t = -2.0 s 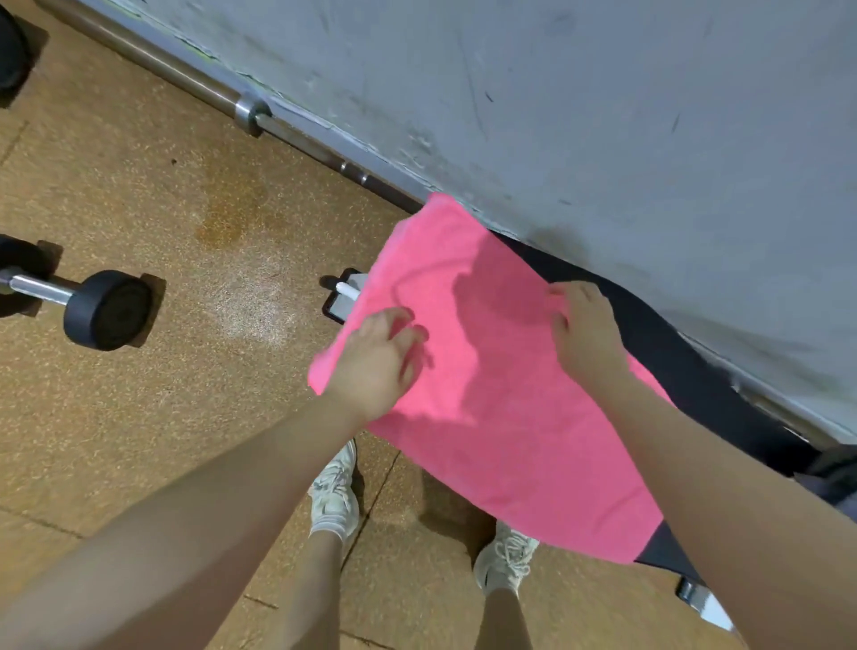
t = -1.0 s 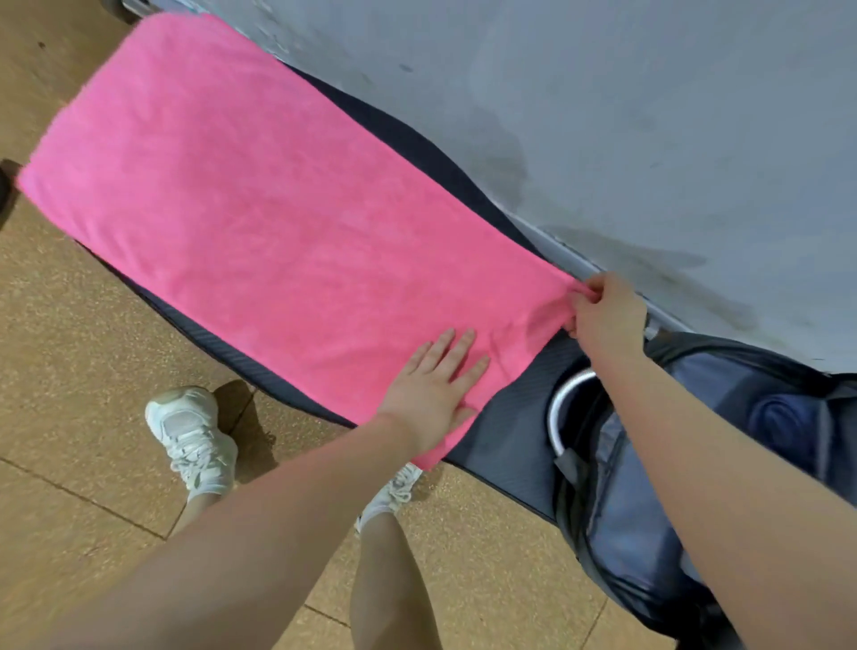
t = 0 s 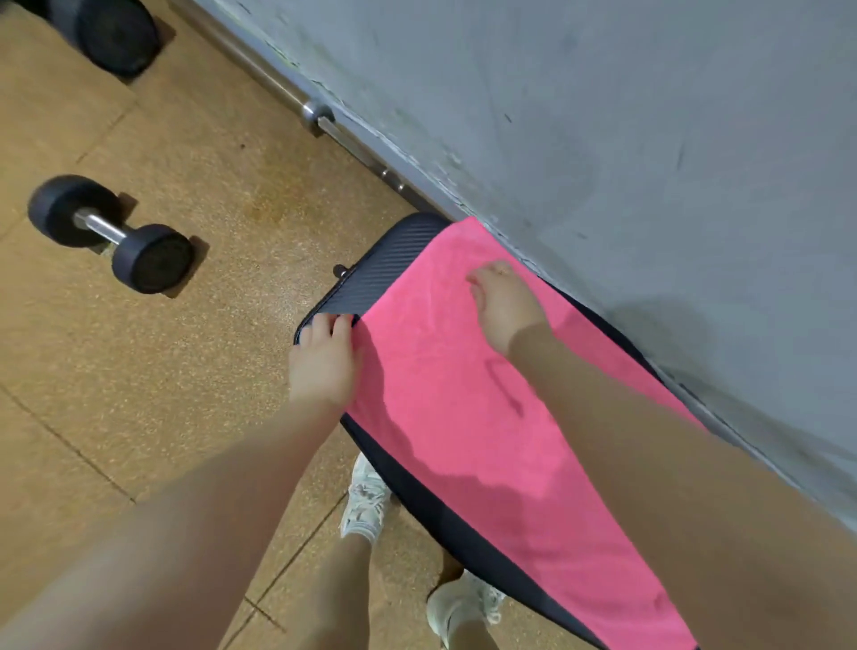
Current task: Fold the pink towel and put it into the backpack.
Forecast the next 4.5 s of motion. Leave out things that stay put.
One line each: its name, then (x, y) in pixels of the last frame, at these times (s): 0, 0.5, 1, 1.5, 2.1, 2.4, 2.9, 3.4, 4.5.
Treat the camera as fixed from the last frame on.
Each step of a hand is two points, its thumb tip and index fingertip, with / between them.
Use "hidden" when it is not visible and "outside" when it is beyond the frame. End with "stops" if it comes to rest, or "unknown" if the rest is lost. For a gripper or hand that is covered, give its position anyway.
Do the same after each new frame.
pink towel: (495, 422) (476, 412) (480, 423) (582, 496) (573, 474) (580, 489) (573, 489) (596, 503) outside
left hand: (356, 339)/(343, 314) (325, 311)/(315, 318) (327, 345)/(314, 336) (573, 608)/(587, 603) (594, 505)/(594, 489) (590, 367)/(616, 349) (589, 362)/(580, 339) (580, 373)/(579, 355) (484, 491)/(477, 494)
right hand: (483, 289)/(470, 276) (478, 222)/(470, 217) (470, 252)/(470, 239) (732, 450)/(722, 405) (727, 477)/(722, 465) (728, 476)/(718, 464) (690, 458)/(690, 467) (712, 484)/(737, 497) outside

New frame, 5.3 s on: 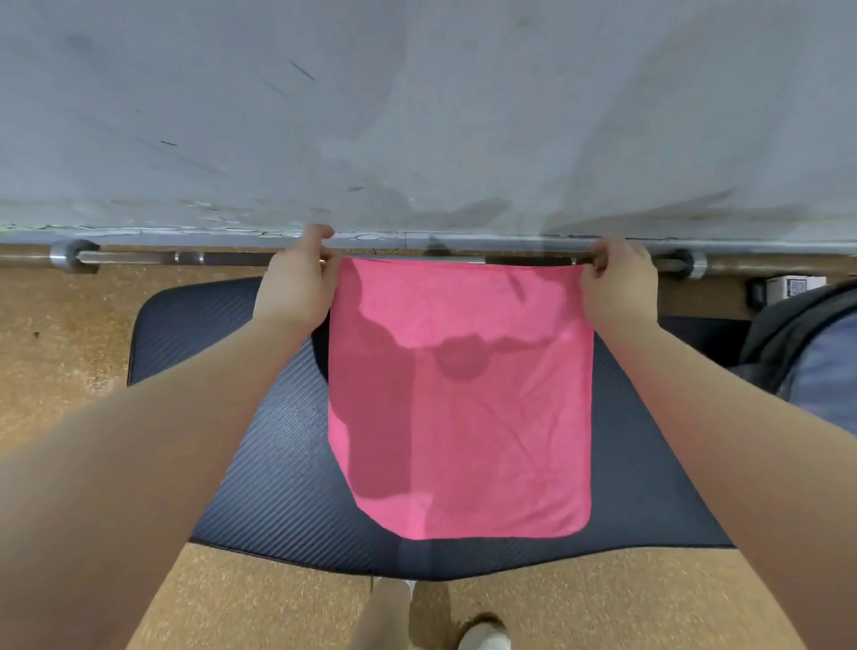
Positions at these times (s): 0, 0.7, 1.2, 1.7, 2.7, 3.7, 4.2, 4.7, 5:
pink towel: (459, 395) (472, 402) (474, 410) (468, 421) (470, 483) (472, 443) (471, 427) stops
left hand: (335, 250)/(327, 226) (359, 453)/(365, 461) (370, 453)/(368, 470) (342, 500)/(336, 509) (301, 568)/(314, 585) (351, 380)/(358, 381) (376, 363)/(370, 327) (436, 463)/(411, 360) (471, 462)/(441, 377)
right hand: (594, 266)/(590, 252) (509, 493)/(492, 448) (486, 477)/(471, 427) (517, 505)/(520, 455) (597, 546)/(615, 564) (601, 420)/(608, 448) (572, 388)/(586, 361) (537, 432)/(567, 380) (596, 447)/(615, 413)

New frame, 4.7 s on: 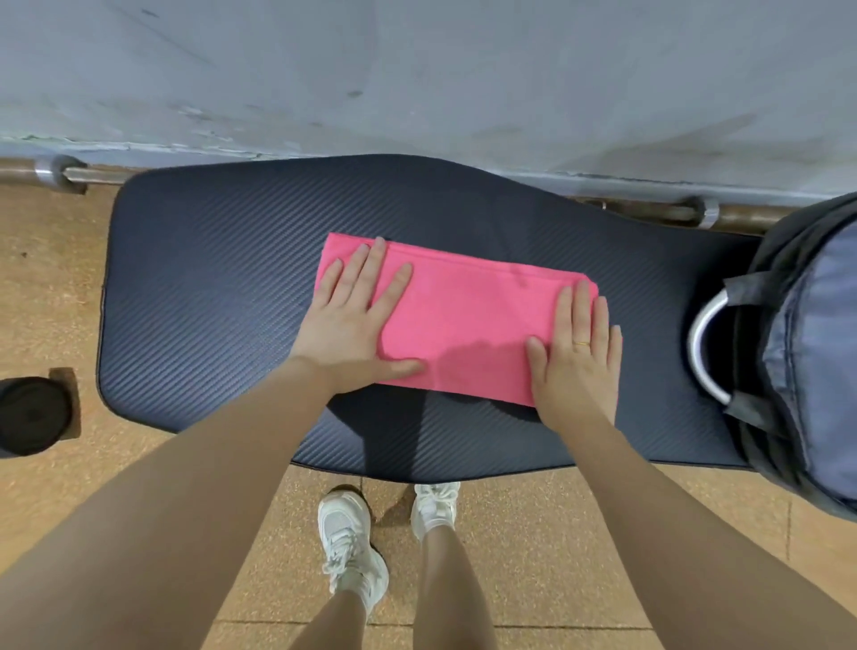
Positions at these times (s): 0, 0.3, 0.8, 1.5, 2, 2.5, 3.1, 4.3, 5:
pink towel: (455, 322) (459, 322) (446, 322) (404, 317) (441, 315) (463, 321) (463, 313) outside outside
left hand: (424, 361)/(403, 256) (460, 351)/(433, 273) (527, 379)/(535, 299) (344, 326)/(313, 318) (430, 344)/(418, 341) (452, 330)/(478, 314) (474, 408)/(478, 277) outside outside
right hand: (530, 336)/(566, 288) (591, 353)/(614, 322) (553, 343)/(568, 297) (421, 359)/(424, 314) (449, 344)/(419, 304) (477, 311)/(519, 285) (487, 408)/(475, 357) outside outside

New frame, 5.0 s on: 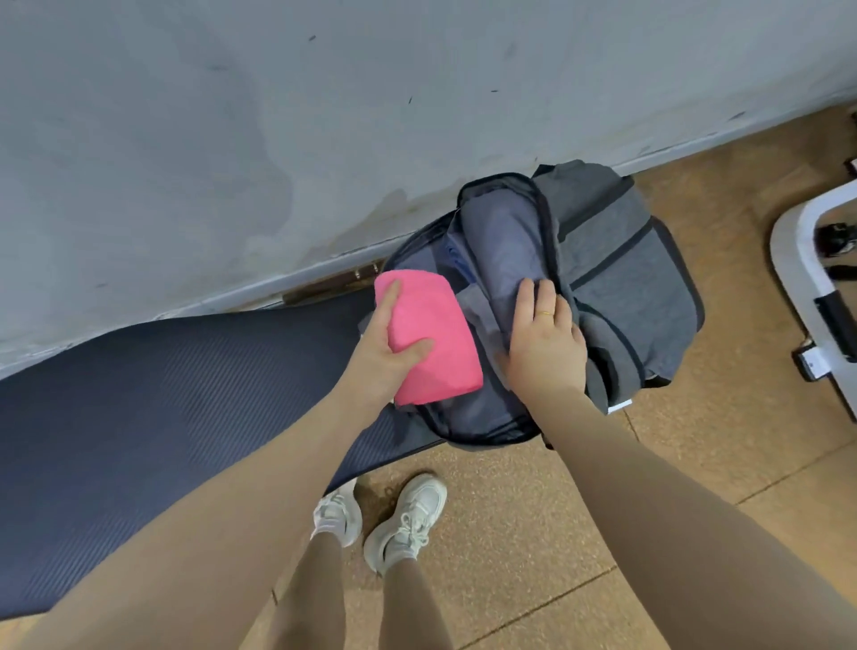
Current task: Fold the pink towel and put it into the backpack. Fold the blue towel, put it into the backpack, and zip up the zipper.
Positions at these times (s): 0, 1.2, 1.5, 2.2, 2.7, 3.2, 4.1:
pink towel: (428, 338) (463, 282) stops
left hand: (433, 341)/(401, 278) (495, 325)/(472, 258) (434, 347)/(426, 275) outside outside outside outside
right hand: (499, 372)/(527, 308) (506, 346)/(523, 287) (482, 332)/(515, 272) outside outside outside outside

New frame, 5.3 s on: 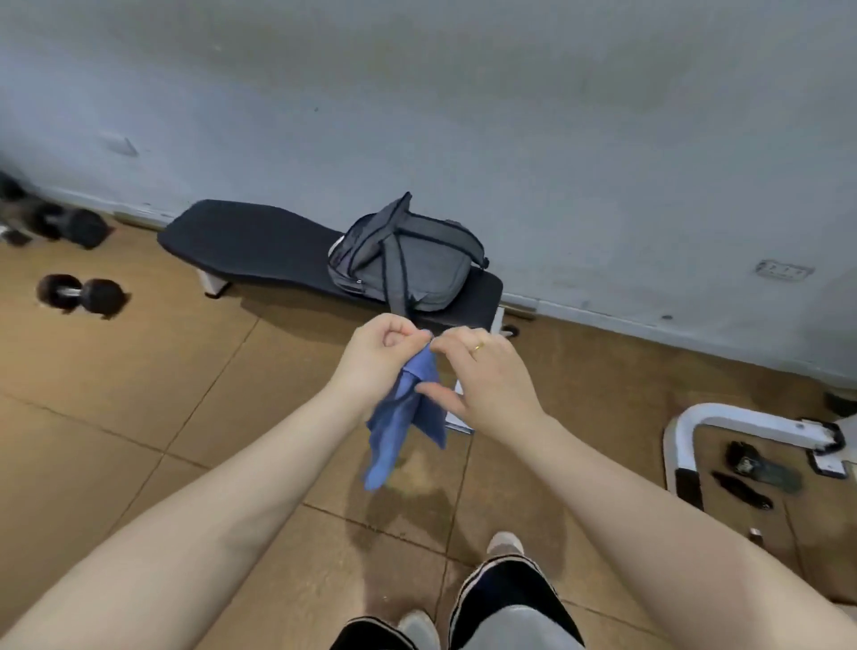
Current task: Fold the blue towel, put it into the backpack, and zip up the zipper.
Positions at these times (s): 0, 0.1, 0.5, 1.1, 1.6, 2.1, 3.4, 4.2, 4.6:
blue towel: (404, 409) (358, 402) (297, 324) (245, 210) (191, 214) (238, 236) (238, 238) (245, 247) (242, 246)
left hand: (426, 333)/(420, 340) (367, 314)/(367, 324) (251, 272)/(238, 263) (180, 182)/(178, 189) (137, 165)/(116, 169) (185, 181)/(171, 176) (183, 193)/(181, 191) (265, 227)/(266, 236) (302, 266)/(297, 257)
right hand: (418, 381)/(436, 353) (374, 356)/(384, 340) (263, 208)/(263, 221) (230, 119)/(226, 120) (220, 145)/(234, 148) (259, 187)/(262, 189) (204, 197)/(202, 198) (312, 215)/(320, 212) (313, 223)/(313, 224)

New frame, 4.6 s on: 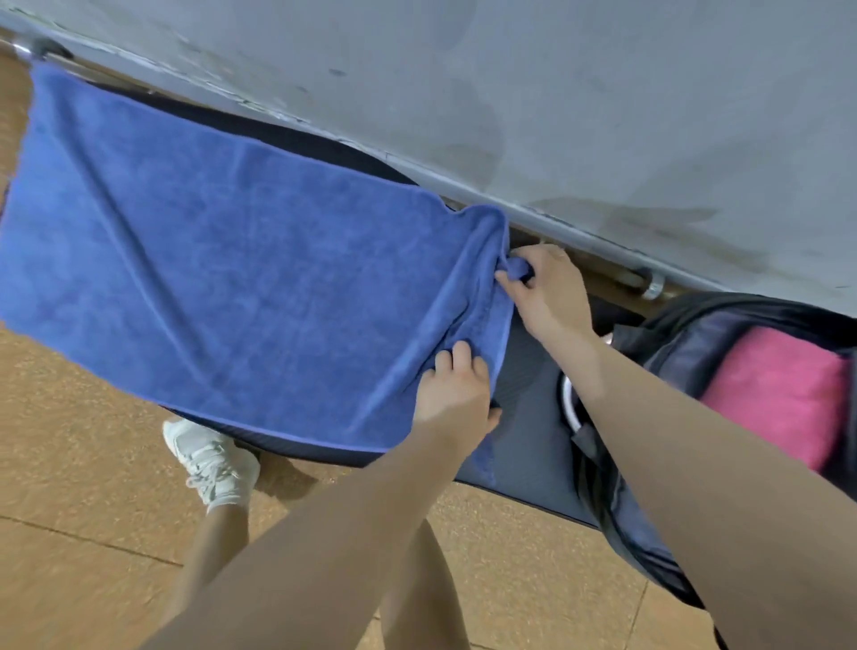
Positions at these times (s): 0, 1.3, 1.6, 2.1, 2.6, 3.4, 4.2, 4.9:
blue towel: (261, 275) (253, 322) (190, 307) (43, 260) (199, 308) (355, 332) (357, 325) (347, 330)
left hand: (495, 456)/(464, 402) (22, 287)/outside (23, 284)/(24, 291) outside (157, 356)/(143, 364) (430, 412)/(411, 408) (342, 238)/(338, 168) (363, 508)/(378, 463)
right hand: (502, 272)/(503, 278) (140, 191)/(122, 160) (132, 148)/(86, 119) outside (279, 136)/(292, 171) (536, 302)/(529, 291) (535, 281)/(540, 290) (419, 473)/(417, 480)

